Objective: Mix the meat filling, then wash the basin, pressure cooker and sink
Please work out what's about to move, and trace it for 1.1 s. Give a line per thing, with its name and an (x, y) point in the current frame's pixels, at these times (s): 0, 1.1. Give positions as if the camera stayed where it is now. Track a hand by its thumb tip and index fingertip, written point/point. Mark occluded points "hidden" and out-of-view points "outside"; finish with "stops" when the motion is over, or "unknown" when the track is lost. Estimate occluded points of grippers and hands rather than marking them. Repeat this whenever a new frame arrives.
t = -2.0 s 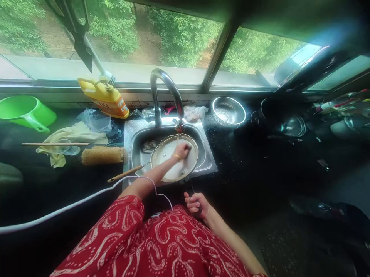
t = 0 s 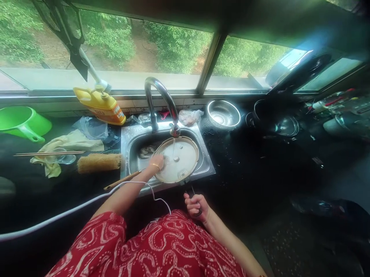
steel wool scrubber: (163, 162) (183, 161)
left hand: (163, 161)/(163, 160) (180, 165)/(183, 165)

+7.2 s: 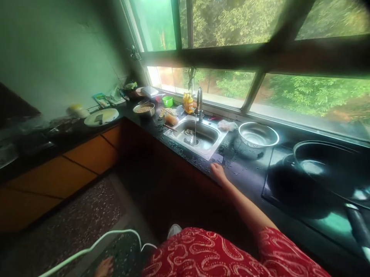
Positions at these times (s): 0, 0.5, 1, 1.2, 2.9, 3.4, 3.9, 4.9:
metal spatula with wooden handle: (175, 133) (175, 133) (184, 141) (190, 149) (195, 143) (189, 149) (191, 147) (184, 145)
white dishcloth: (188, 132) (188, 132) (188, 132) (188, 132) (200, 132) (196, 134) (195, 132) (194, 127)
right hand: (210, 165)/(211, 170) (184, 140)/(184, 138) unknown

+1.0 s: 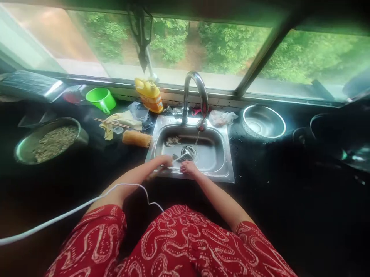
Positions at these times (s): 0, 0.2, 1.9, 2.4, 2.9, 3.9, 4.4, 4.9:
metal spatula with wooden handle: (175, 160) (198, 174) (200, 163) (198, 176) (200, 173) (198, 182) (197, 170) (193, 172)
white dishcloth: (172, 141) (172, 141) (198, 142) (188, 144) (186, 141) (182, 136) (192, 138) (188, 146)
left hand: (173, 165)/(171, 166) (193, 165)/(189, 170) (197, 140)/(199, 143) (185, 140)/(188, 142) unknown

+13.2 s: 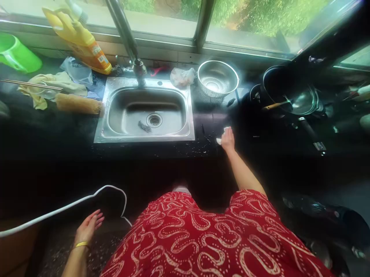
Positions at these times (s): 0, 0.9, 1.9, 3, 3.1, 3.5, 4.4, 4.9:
white dishcloth: (223, 136) (103, 156) (37, 143) hidden hidden (106, 79) (122, 76) (121, 76)
tan loofah sponge: (79, 105) (79, 105) (79, 105) (89, 98) (80, 102) (59, 131) (69, 134) (69, 135)
left hand: (97, 215)/(100, 212) (74, 249)/(77, 246) (44, 235)/(53, 229) (71, 103)/(78, 92) (61, 107)/(67, 95) (43, 135)/(48, 128) (54, 138)/(60, 131) (54, 139)/(59, 133)
right hand: (221, 135)/(223, 128) (93, 160)/(97, 147) (33, 152)/(27, 151) (76, 116)/(78, 110) unknown

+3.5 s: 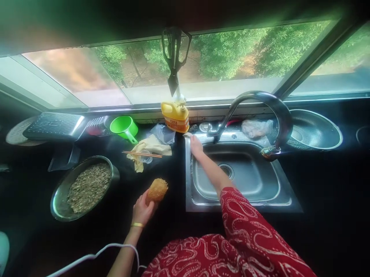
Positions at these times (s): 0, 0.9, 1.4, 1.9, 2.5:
white dishcloth: (188, 136) (201, 132) (198, 132) (192, 130) (198, 131)
right hand: (193, 142)/(190, 136) (196, 132)/(197, 129) (194, 131)/(199, 128) (187, 132)/(192, 128) (194, 133)/(197, 127)

